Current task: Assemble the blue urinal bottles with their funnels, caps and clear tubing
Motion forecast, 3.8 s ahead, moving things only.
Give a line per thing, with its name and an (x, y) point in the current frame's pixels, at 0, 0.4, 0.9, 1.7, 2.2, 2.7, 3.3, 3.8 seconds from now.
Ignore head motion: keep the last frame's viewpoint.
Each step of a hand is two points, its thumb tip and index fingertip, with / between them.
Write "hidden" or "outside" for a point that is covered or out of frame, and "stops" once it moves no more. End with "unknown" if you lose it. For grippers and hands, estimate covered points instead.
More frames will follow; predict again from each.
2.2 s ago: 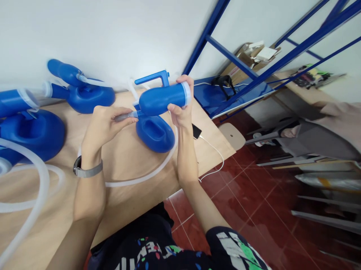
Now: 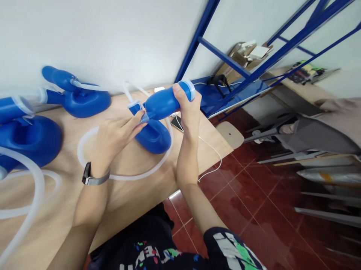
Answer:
blue funnel with handle: (165, 103) (166, 102) (167, 101) (171, 93) (173, 91) (172, 87) (165, 90) (164, 90)
clear corrugated tube: (125, 178) (123, 188) (123, 185) (121, 184) (120, 172) (119, 172) (120, 177) (120, 174)
left hand: (144, 125)/(143, 113) (143, 124)/(143, 122) (145, 123)/(145, 117) (146, 113)/(130, 84) (138, 115)/(136, 125) (139, 114)/(134, 108) (135, 106)/(138, 118) (136, 105)/(125, 119)
right hand: (176, 80)/(174, 95) (168, 90)/(174, 85) (171, 86)/(173, 91) (188, 78)/(173, 83) (187, 82)/(179, 79) (187, 81)/(177, 75) (184, 81)/(175, 76) (179, 81)/(173, 72)

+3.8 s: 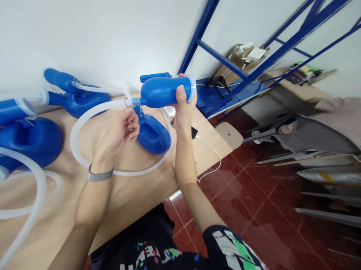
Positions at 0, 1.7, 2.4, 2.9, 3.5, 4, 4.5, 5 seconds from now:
blue funnel with handle: (164, 92) (160, 103) (164, 97) (160, 106) (162, 106) (147, 117) (148, 94) (141, 79)
blue urinal bottle: (153, 135) (153, 135) (153, 135) (153, 135) (153, 135) (145, 138) (141, 115) (137, 100)
clear corrugated tube: (121, 174) (135, 153) (127, 153) (121, 189) (123, 196) (117, 201) (109, 175) (111, 162)
left hand: (136, 106)/(126, 120) (136, 113)/(120, 125) (135, 106)/(125, 127) (138, 118)/(133, 100) (148, 119)/(144, 112) (135, 124)/(131, 119) (118, 116)/(112, 102) (103, 120)/(105, 109)
right hand: (178, 83)/(173, 74) (156, 110)/(169, 88) (163, 103)/(169, 77) (165, 86)/(161, 99) (162, 130)/(169, 107) (142, 133)/(151, 133) (143, 108)/(152, 108) (148, 97)/(150, 93)

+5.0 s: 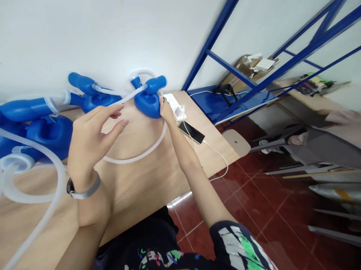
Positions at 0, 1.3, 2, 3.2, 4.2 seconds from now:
blue funnel with handle: (155, 84) (154, 112) stops
blue urinal bottle: (148, 103) (149, 122) stops
clear corrugated tube: (118, 161) (118, 122) stops
blue urinal bottle: (48, 137) (48, 142) (60, 136) (107, 149) (126, 144)
blue funnel with handle: (27, 110) (27, 110) (54, 105) (82, 126) (108, 121)
clear corrugated tube with cap: (59, 191) (52, 210) (87, 231) (133, 256) (141, 233)
left hand: (124, 119)/(126, 110) (34, 159)/(11, 150) (70, 156)/(65, 143) (69, 157)/(40, 131) (97, 132)/(91, 150)
right hand: (158, 101)/(160, 97) (156, 155)/(149, 146) (72, 170)/(71, 144) (142, 150)/(130, 139) (158, 143)/(146, 131)

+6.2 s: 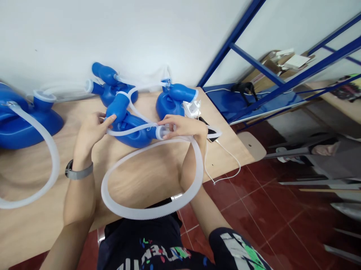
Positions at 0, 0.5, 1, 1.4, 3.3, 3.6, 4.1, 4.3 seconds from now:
blue urinal bottle: (134, 132) (121, 130) (119, 132) (118, 131) (121, 136) stops
blue funnel with handle: (117, 109) (108, 100) (114, 96) (119, 93) (154, 103) (154, 103) (154, 104) hidden
clear corrugated tube with cap: (146, 214) (141, 234) (143, 257) (141, 241) (148, 250) (148, 249) (147, 249) (143, 245)
left hand: (116, 117)/(111, 121) (97, 110)/(96, 102) (102, 103)/(106, 106) (106, 103)/(100, 91) (133, 120)/(130, 117) (127, 123)/(124, 127) (125, 110)/(118, 98) (121, 108)/(111, 96)
right hand: (161, 139)/(153, 127) (147, 122)/(138, 109) (139, 144)/(130, 135) (132, 136)/(125, 121) (138, 114)/(143, 90) unknown

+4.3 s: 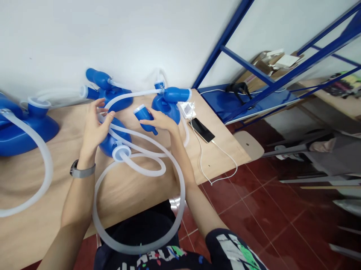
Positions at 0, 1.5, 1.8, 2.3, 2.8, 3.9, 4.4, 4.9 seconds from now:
blue urinal bottle: (116, 140) (110, 135) (111, 133) (112, 134) (115, 139) (109, 135) (95, 137) (100, 138)
clear corrugated tube with cap: (138, 250) (137, 258) (139, 255) (138, 254) (140, 258) hidden (132, 235) (132, 235)
white plastic ring: hidden hidden hidden hidden hidden (130, 126) (116, 124) (120, 125)

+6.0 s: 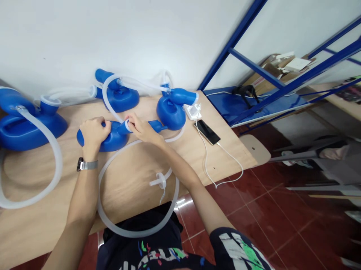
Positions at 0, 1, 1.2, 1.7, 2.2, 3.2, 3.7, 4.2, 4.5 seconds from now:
blue urinal bottle: (108, 137) (108, 136) (108, 136) (109, 136) (108, 136) (91, 135) stops
blue funnel with handle: (155, 126) (155, 126) (155, 126) (155, 126) (155, 126) (149, 127) (158, 110) (144, 123) (140, 124)
white plastic ring: (129, 125) (128, 125) (129, 125) (129, 126) (137, 120) (137, 118) (137, 118) hidden hidden
left hand: (107, 122)/(105, 127) (107, 122)/(105, 125) (107, 122)/(105, 125) (107, 122)/(105, 125) (107, 123)/(105, 126) (88, 118)/(85, 124) (82, 110)/(80, 108) (135, 125)/(127, 107) (126, 121)/(123, 112)
right hand: (127, 122)/(123, 122) (127, 126)/(130, 129) (123, 130)/(133, 133) (121, 132)/(135, 131) (130, 116)/(141, 125) (142, 131)/(138, 121) (153, 119)/(149, 102) (139, 131)/(131, 117) (136, 134)/(128, 117)

